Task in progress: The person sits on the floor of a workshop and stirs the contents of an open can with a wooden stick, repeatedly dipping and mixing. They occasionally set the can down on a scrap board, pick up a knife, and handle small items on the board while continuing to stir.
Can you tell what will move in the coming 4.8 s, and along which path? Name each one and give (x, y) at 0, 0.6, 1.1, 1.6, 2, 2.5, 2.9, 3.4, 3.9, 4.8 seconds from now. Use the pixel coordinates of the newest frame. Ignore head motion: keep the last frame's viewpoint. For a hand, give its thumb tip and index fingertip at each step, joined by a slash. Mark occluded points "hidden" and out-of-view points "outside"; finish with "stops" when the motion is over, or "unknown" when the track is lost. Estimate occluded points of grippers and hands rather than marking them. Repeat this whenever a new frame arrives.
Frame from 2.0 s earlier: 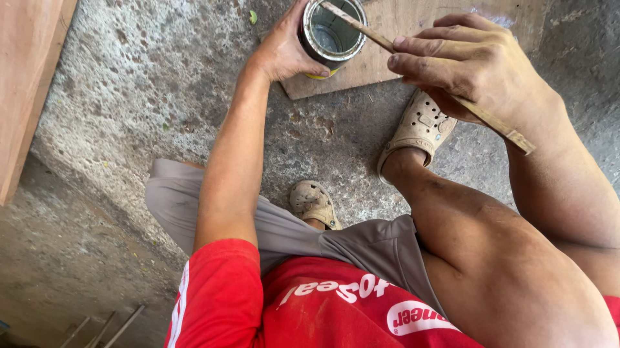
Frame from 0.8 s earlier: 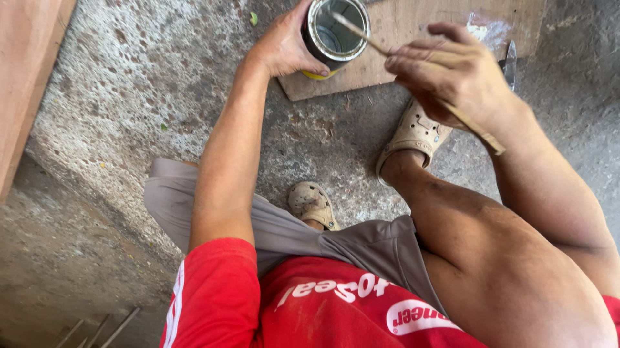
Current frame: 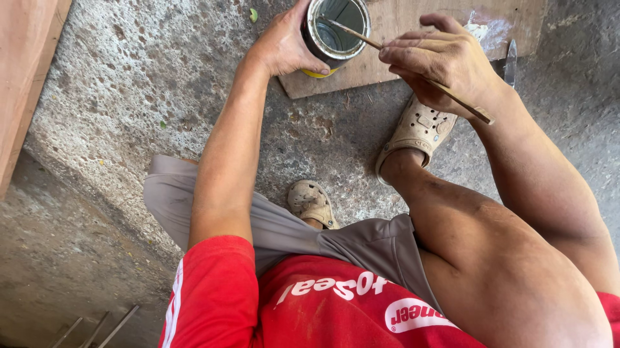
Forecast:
open can with dark rim band and gray interior: (334, 31) (334, 30) (334, 28) (333, 29) (332, 27) (338, 27) outside outside outside hidden
wooden stirring stick: (407, 64) (424, 72) (407, 61) (416, 71) (409, 59) (444, 53) (615, 68) (571, 77) (438, 75) (393, 96)
dark metal knife: (511, 64) (511, 64) (511, 64) (511, 64) (511, 64) (511, 64) (511, 64) (511, 64) (511, 64) (466, 76)
left hand: (330, 76)/outside (327, 75)/outside (328, 75)/outside (325, 73)/outside (329, 70)/outside (338, 66)/outside (407, 18)/outside outside (439, 65)/(447, 85) (387, 105)/(381, 102)
right hand: (394, 67)/(388, 60) (406, 76)/(395, 64) (400, 67)/(388, 61) (407, 82)/(395, 69) (397, 67)/(388, 60) (437, 84)/(434, 64) (610, 57)/(613, 44) (561, 71)/(562, 59) (433, 127)/(437, 102) (479, 98)/(477, 82)

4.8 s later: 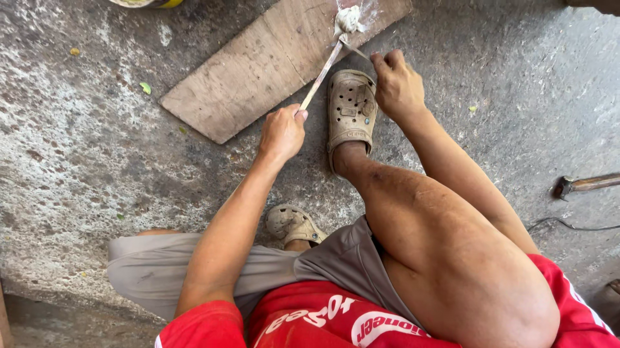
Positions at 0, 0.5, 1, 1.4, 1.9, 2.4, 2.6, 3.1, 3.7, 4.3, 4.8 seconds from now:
wooden stirring stick: (306, 102) (301, 103) (297, 104) (288, 110) (287, 107) (295, 106) (295, 106) (294, 108) (293, 114) (302, 106) (397, 22)
dark metal knife: (363, 54) (365, 50) (359, 63) (361, 63) (381, 47) (381, 31) (376, 44) (345, 45) (350, 54) (383, 37) (384, 42)
left hand: (304, 113)/(300, 111) (298, 114)/(293, 107) (295, 115)/(292, 102) (285, 117)/(290, 95) (286, 116)/(286, 98) (294, 114)/(291, 102) (294, 113)/(298, 108) (287, 111)/(297, 118) (288, 111)/(295, 118) (297, 115)/(300, 116) (360, 19)/(370, 10)
right hand: (384, 68)/(376, 55) (382, 67)/(375, 52) (378, 76)/(369, 60) (380, 82)/(371, 65) (395, 64)/(390, 45) (395, 51)/(397, 30) (386, 62)/(376, 43) (361, 71)/(349, 52) (373, 72)/(355, 52) (393, 57)/(384, 36) (374, 51)/(367, 44)

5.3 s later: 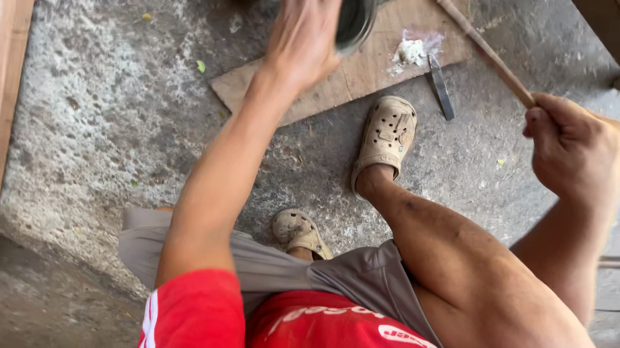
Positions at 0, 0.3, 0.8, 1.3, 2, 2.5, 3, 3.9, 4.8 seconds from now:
open can with dark rim band and gray interior: hidden (336, 68) (351, 63) (328, 87) (347, 72) (337, 71) (328, 56) (335, 52) (329, 55)
wooden stirring stick: (518, 90) (448, 108) (421, 110) (401, 108) (402, 113) (459, 109) (388, 108) (380, 120) (403, 125)
right hand: (526, 102)/(522, 97) (467, 121)/(464, 111) (394, 101)/(407, 97) (397, 117)/(392, 118) (390, 108)/(384, 75) (468, 105)/(459, 82) (368, 115)/(357, 96) (378, 125)/(368, 108) (393, 121)/(388, 115)

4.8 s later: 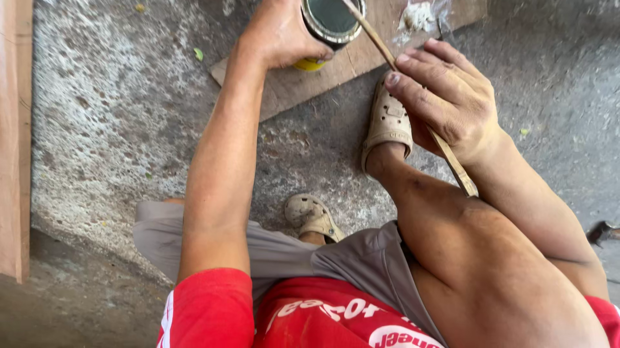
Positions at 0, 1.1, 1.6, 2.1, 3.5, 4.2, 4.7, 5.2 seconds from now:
wooden stirring stick: (409, 89) (388, 88) (409, 79) (400, 72) (471, 73) (343, 96) (349, 109) (349, 108)
dark metal knife: (444, 31) (444, 31) (444, 31) (444, 31) (444, 31) (449, 50) (406, 58) (407, 63)
left hand: (328, 53)/outside (315, 65)/outside (320, 60)/outside (322, 63)/outside unknown
right hand: (398, 85)/(392, 78) (391, 114)/(381, 90) (406, 87)/(396, 79) (402, 84)/(392, 77) (458, 79)/(458, 65) (459, 70)/(465, 59) (427, 74)/(422, 62) (427, 80)/(421, 65)

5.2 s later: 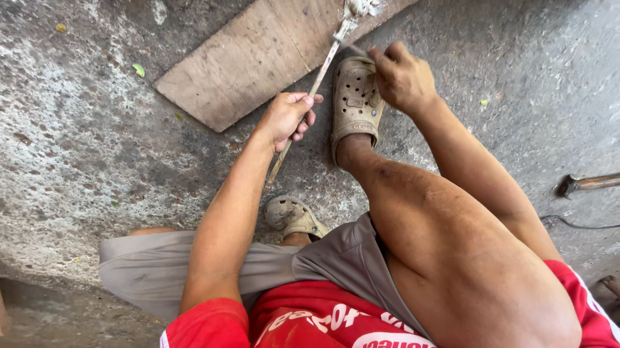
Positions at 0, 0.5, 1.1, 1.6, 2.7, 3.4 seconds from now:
wooden stirring stick: (307, 103) (304, 103) (304, 100) (298, 102) (291, 90) (287, 88)
dark metal knife: (357, 50) (363, 47) (359, 35) (359, 51) (374, 40) (364, 41)
left hand: (310, 99)/(321, 102) (308, 97)/(318, 98) (307, 100)/(315, 97) (305, 104)/(301, 91) (286, 98)/(292, 82) (286, 92)/(291, 78)
right hand: (379, 65)/(371, 51) (381, 63)/(373, 45) (377, 54)/(371, 40) (379, 64)/(373, 47) (388, 56)/(380, 40) (379, 56)/(371, 42)

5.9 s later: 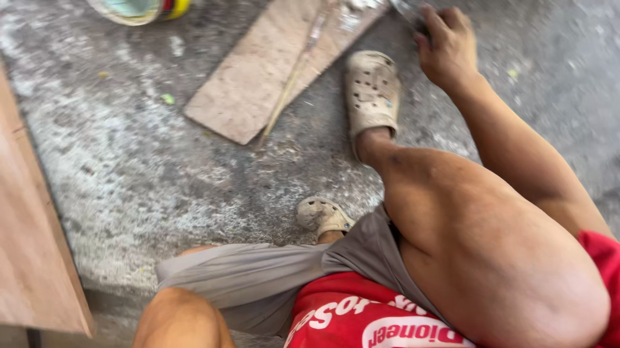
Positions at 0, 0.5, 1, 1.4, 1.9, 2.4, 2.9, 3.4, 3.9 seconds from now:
open yellow can with greenish interior: (138, 9) (138, 9) (138, 9) (167, 5) (277, 61) (288, 58) (285, 58) (284, 58) (283, 62)
wooden stirring stick: (294, 75) (294, 81) (290, 104) outside (421, 65) (364, 88) (355, 93) (364, 72) (366, 63)
right hand: (421, 38)/(423, 14) (301, 96)/(286, 85) (305, 98)/(298, 90) outside (380, 55)/(371, 49) (336, 79)/(319, 70) (329, 84)/(315, 75) (329, 69)/(317, 63) (325, 62)/(316, 57)

